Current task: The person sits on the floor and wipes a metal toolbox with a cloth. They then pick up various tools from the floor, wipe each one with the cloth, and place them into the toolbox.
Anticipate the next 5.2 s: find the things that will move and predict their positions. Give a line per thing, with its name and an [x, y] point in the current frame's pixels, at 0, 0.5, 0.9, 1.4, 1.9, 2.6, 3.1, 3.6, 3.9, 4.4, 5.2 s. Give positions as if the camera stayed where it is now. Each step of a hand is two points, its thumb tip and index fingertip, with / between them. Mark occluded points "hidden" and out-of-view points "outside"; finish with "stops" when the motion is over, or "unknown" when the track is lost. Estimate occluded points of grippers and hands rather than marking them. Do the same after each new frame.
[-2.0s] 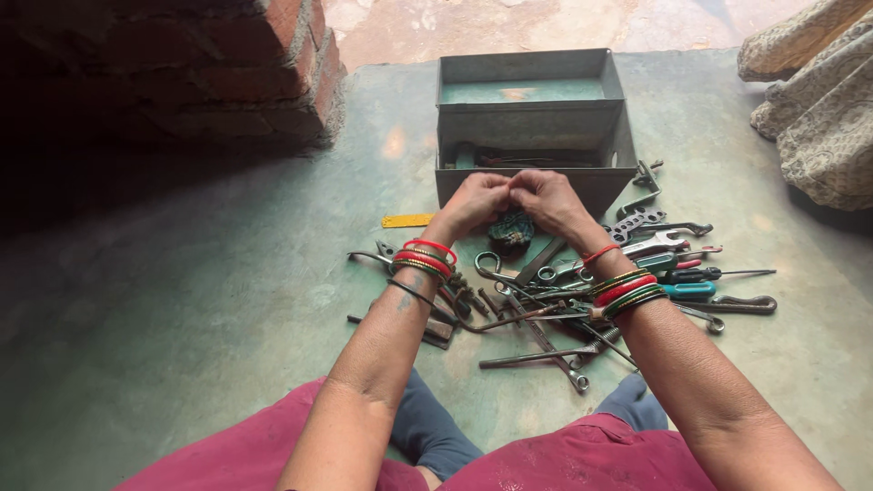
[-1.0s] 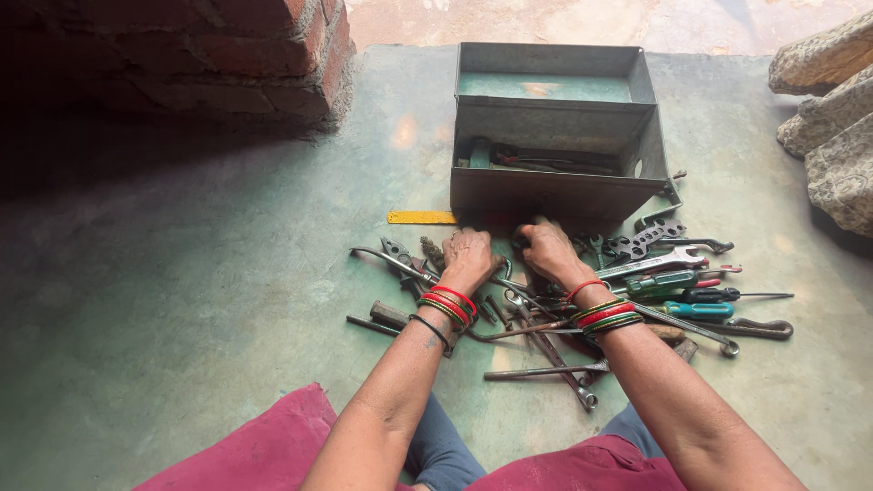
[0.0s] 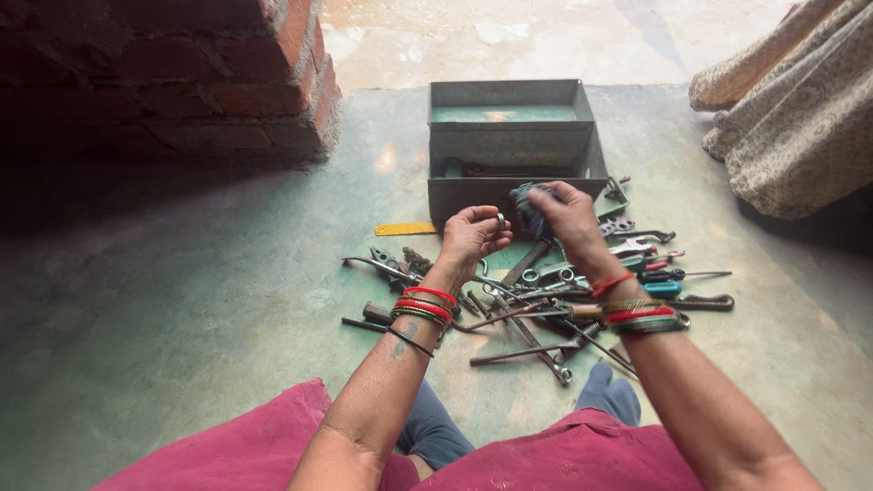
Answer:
dark blue-green cloth: [531, 209] [519, 215] [529, 210] [522, 214] [528, 207] [525, 212] [524, 219] [520, 215] [524, 221] [538, 138] [491, 206]
small shiny metal nut: [501, 218] [504, 209] [504, 210] hidden hidden [508, 210] [499, 213] [501, 187] [502, 171] [504, 147] hidden
left hand: [495, 216]/[496, 212] [504, 213]/[510, 207] [490, 210]/[498, 205] [503, 203]/[510, 193] [510, 209]/[516, 197] [501, 208]/[510, 201] [499, 212]/[507, 208] [504, 215]/[515, 212] [500, 213]/[510, 210] [506, 142]/[500, 131] [478, 228]/[478, 226]
right hand: [531, 191]/[530, 189] [511, 200]/[505, 188] [515, 206]/[513, 192] [516, 214]/[510, 196] [526, 206]/[520, 194] [526, 207]/[522, 194] [520, 218]/[515, 205] [516, 215]/[511, 202] [521, 219]/[516, 208] [536, 133]/[529, 122] [490, 201]/[483, 193]

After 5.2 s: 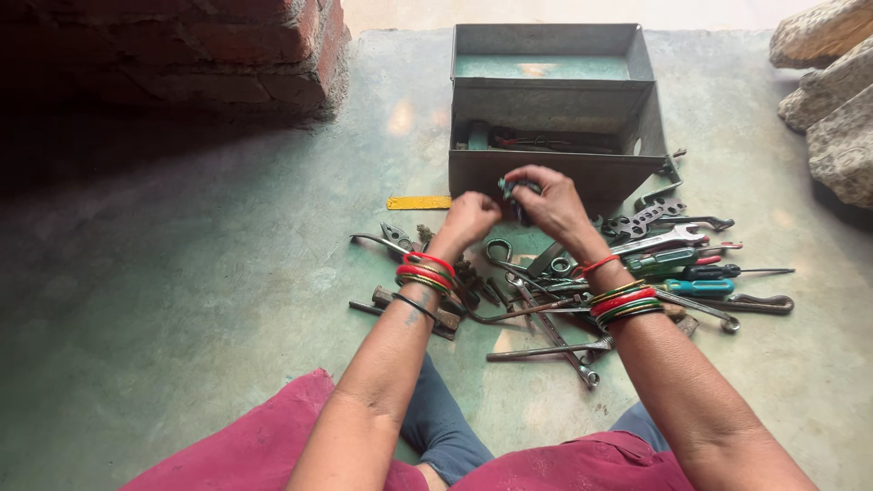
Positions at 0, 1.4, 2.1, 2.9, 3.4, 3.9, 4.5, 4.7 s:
dark blue-green cloth: [517, 195] [542, 206] [544, 216] [575, 187] [586, 203] [602, 207] [548, 161] [604, 201]
flat steel chisel with mushroomed head: [542, 262] [529, 228] [534, 196] [573, 214] [597, 224] [605, 206] [571, 197] [595, 205]
left hand: [499, 212]/[499, 209] [516, 223]/[520, 240] [514, 193]/[531, 205] [565, 182]/[572, 171] [590, 203]/[593, 180] [615, 223]/[616, 182] [560, 168]/[558, 143] [595, 210]/[611, 180]
right hand: [516, 187]/[508, 177] [549, 216]/[544, 195] [546, 212]/[547, 195] [592, 170]/[561, 195] [616, 186]/[591, 200] [619, 191]/[598, 188] [584, 215]/[587, 189] [594, 199]/[598, 178]

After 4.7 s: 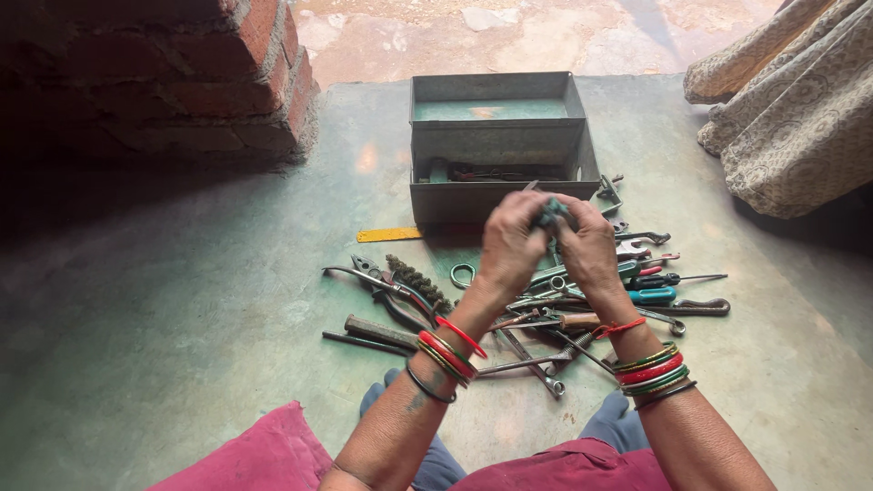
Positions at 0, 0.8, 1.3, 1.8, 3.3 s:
dark blue-green cloth: [550, 214] [567, 231] [558, 229] [532, 212] [538, 215]
flat steel chisel with mushroomed head: [543, 218] [568, 204] [585, 210] [564, 215] [554, 224]
left hand: [542, 222]/[554, 195] [558, 251]/[573, 219] [567, 243]/[565, 218] [542, 226]/[536, 199] [551, 227]/[545, 199]
right hand: [543, 214]/[545, 196] [585, 197]/[574, 195] [596, 194]/[584, 189] [583, 204]/[574, 190] [562, 214]/[555, 197]

